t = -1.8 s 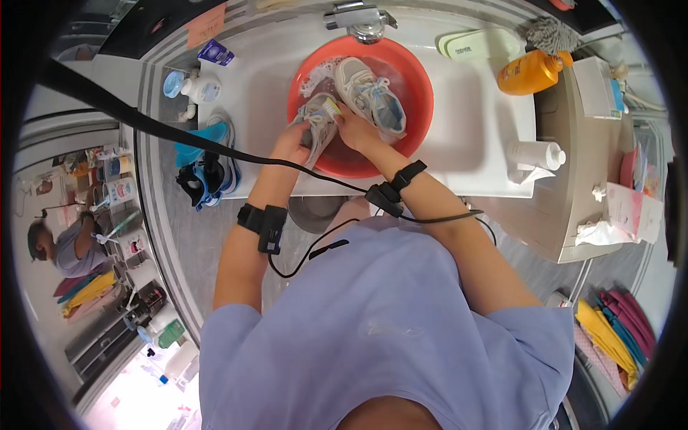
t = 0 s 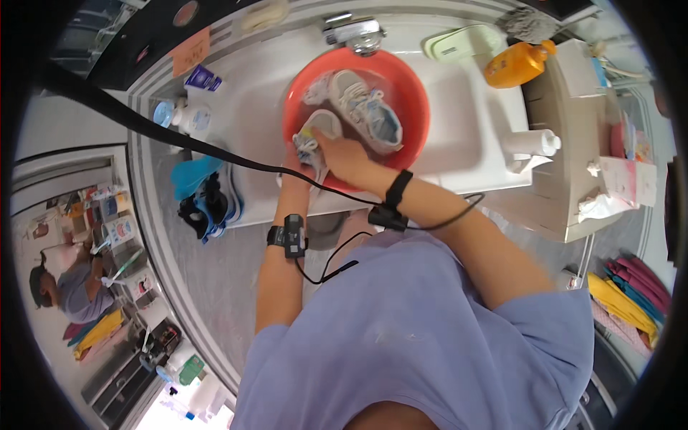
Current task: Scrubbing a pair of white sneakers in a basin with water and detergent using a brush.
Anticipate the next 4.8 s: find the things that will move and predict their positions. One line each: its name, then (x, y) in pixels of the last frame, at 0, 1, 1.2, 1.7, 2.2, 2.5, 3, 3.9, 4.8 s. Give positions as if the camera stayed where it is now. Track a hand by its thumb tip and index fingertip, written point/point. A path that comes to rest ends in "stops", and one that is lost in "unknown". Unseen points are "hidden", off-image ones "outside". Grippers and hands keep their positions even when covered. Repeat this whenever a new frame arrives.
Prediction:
white sneaker with light blue accents: (315, 142) (303, 119) (298, 115) (310, 116) (288, 105) (267, 87) (258, 91) (330, 104) (332, 142)
yellow-green scrub brush: (313, 132) (295, 84) (287, 105) (320, 63) (322, 93) (339, 97) (355, 95) (335, 104) (344, 197)
left hand: (290, 137)/(305, 129) (275, 121)/(294, 105) (269, 122)/(288, 108) (286, 113)/(307, 99) (262, 106)/(279, 96) (251, 101)/(264, 87) (261, 100)/(272, 84) (299, 115)/(323, 100) (310, 150)/(326, 133)
right hand: (326, 152)/(317, 130) (312, 103)/(299, 70) (309, 129)/(292, 95) (331, 84)/(326, 55) (325, 109)/(328, 83) (343, 110)/(346, 84) (358, 108)/(363, 85) (349, 133)/(345, 96) (342, 216)/(343, 181)

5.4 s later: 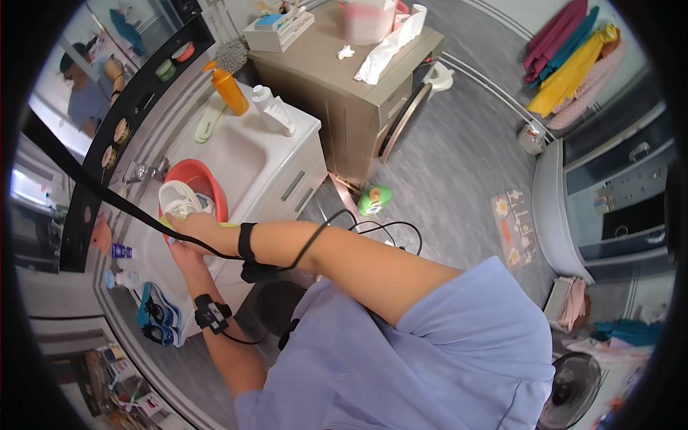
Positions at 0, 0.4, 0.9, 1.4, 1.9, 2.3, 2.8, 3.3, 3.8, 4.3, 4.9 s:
white sneaker with light blue accents: (179, 206) (176, 215) (166, 222) (178, 239) (181, 249) (184, 254) (196, 258) (193, 255) (190, 254) (182, 252) (165, 221)
yellow-green scrub brush: (170, 221) (169, 211) (158, 228) (169, 222) (170, 207) (178, 232) (175, 249) (185, 221) (191, 225) (184, 228) (151, 217)
left hand: (168, 229)/(176, 213) (166, 237)/(171, 218) (156, 239)/(158, 224) (171, 241)/(175, 232) (178, 240)/(190, 235) (178, 247)/(194, 238) (196, 244)/(201, 243) (199, 240)/(201, 237) (198, 242)/(203, 243) (172, 270)/(179, 260) (152, 230)/(163, 214)
right hand: (180, 233)/(168, 212) (189, 219)/(170, 202) (172, 233)/(160, 220) (178, 229)/(171, 215) (178, 213)/(172, 201) (188, 234)/(180, 226) (180, 246)/(176, 241) (192, 223)/(188, 214) (198, 226)/(193, 217) (191, 230)/(184, 221) (161, 221)/(145, 211)

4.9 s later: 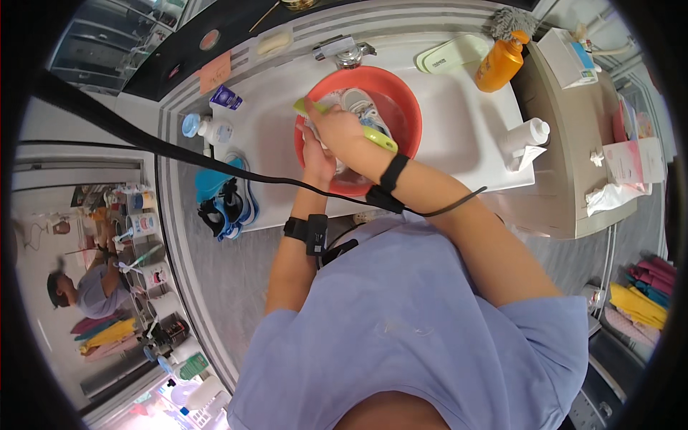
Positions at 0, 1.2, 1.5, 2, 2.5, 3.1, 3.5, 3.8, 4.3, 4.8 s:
white sneaker with light blue accents: (321, 125) (332, 142) (326, 172) (325, 175) (335, 172) (337, 172) (339, 174) (338, 174) (334, 173) (324, 173)
yellow-green scrub brush: (308, 109) (326, 116) (334, 157) (328, 143) (318, 173) (336, 136) (334, 161) (337, 146) (337, 138) (340, 146)
left hand: (298, 124)/(323, 111) (311, 131)/(328, 128) (312, 160)/(317, 162) (310, 170)/(310, 177) (313, 164)/(316, 178) (322, 166)/(323, 170) (327, 164)/(326, 168) (326, 166)/(326, 168) (310, 156)/(322, 159) (310, 149)/(312, 150)
right hand: (319, 123)/(306, 96) (344, 128)/(331, 108) (344, 162)/(340, 152) (335, 149)/(337, 142) (332, 182)/(328, 165) (343, 139)/(345, 135) (346, 170)/(345, 159) (344, 154)/(350, 150) (349, 143)/(347, 135) (345, 155)/(345, 141)

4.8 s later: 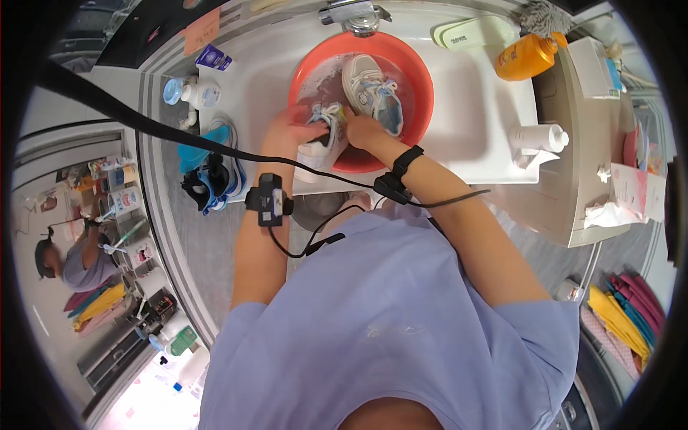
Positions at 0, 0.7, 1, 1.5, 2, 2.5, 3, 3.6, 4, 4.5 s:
white sneaker with light blue accents: (321, 139) (324, 124) (319, 121) (326, 95) (311, 86) (300, 90) (297, 94) (293, 97) (300, 106) (307, 120)
yellow-green scrub brush: (343, 112) (326, 104) (327, 84) (328, 58) (302, 87) (350, 48) (333, 60) (355, 79) (325, 101) (287, 67)
left hand: (309, 113)/(311, 113) (304, 110)/(321, 107) (294, 116)/(312, 110) (305, 83)/(329, 77) (289, 79)/(311, 76) (318, 77)/(330, 91) (295, 76)/(320, 79) (286, 82)/(269, 84) (273, 76)/(274, 78) (270, 92)/(286, 96)
right hand: (347, 123)/(348, 107) (339, 126)/(338, 104) (337, 99)/(336, 80) (342, 81)/(339, 54) (319, 105)/(314, 79) (361, 66)/(367, 45) (344, 80)/(345, 53) (361, 92)/(362, 67) (337, 120)/(326, 93) (302, 84)/(286, 62)

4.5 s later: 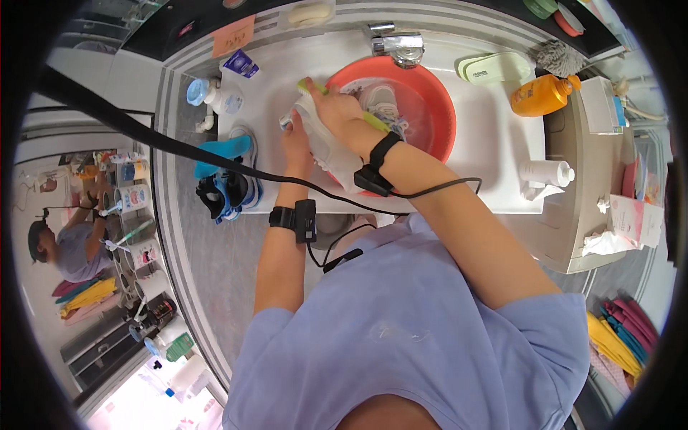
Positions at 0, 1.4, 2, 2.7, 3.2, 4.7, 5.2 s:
white sneaker with light blue accents: (326, 143) (344, 133) (329, 133) (326, 113) (351, 144) (347, 167) (336, 149)
yellow-green scrub brush: (311, 88) (323, 73) (325, 121) (336, 75) (351, 125) (363, 137) (381, 115)
left hand: (292, 111)/(306, 116) (310, 89)/(325, 98) (298, 93)/(312, 101) (310, 103)/(321, 102) (337, 129)/(343, 128) (338, 167)/(333, 163) (320, 138)/(321, 133)
right hand: (324, 106)/(310, 82) (335, 94)/(327, 67) (340, 139)/(330, 111) (344, 88)/(342, 59) (363, 140)/(355, 119) (369, 142)/(372, 140) (376, 119)/(379, 118)

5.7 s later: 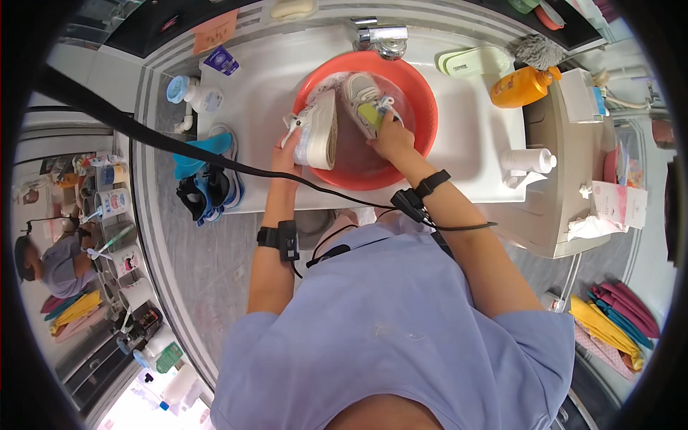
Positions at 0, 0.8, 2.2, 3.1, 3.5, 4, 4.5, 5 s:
white sneaker with light blue accents: (317, 129) (341, 125) (345, 139) (335, 120) (342, 121) (344, 125) (352, 127) (352, 138)
white sneaker with light blue accents: (370, 107) (388, 114) (385, 104) (379, 129) (375, 121) (381, 105) stops
yellow-green scrub brush: (369, 115) (393, 97) (324, 112) (365, 83) (362, 92) (367, 98) (328, 110) (328, 107)
left hand: (295, 130)/(300, 124) (362, 154)/(354, 144) (349, 165)/(355, 153) (338, 128)/(347, 129) (338, 136)/(335, 134) (342, 129)/(316, 113) (363, 143)/(352, 127) (369, 144)/(361, 134)
right hand: (373, 139)/(390, 115) (401, 121)/(412, 103) (332, 120)/(327, 100) (346, 94)/(350, 91) (348, 116)/(353, 100) (358, 115)/(364, 96) (330, 125)/(329, 92) (335, 118)/(334, 88)

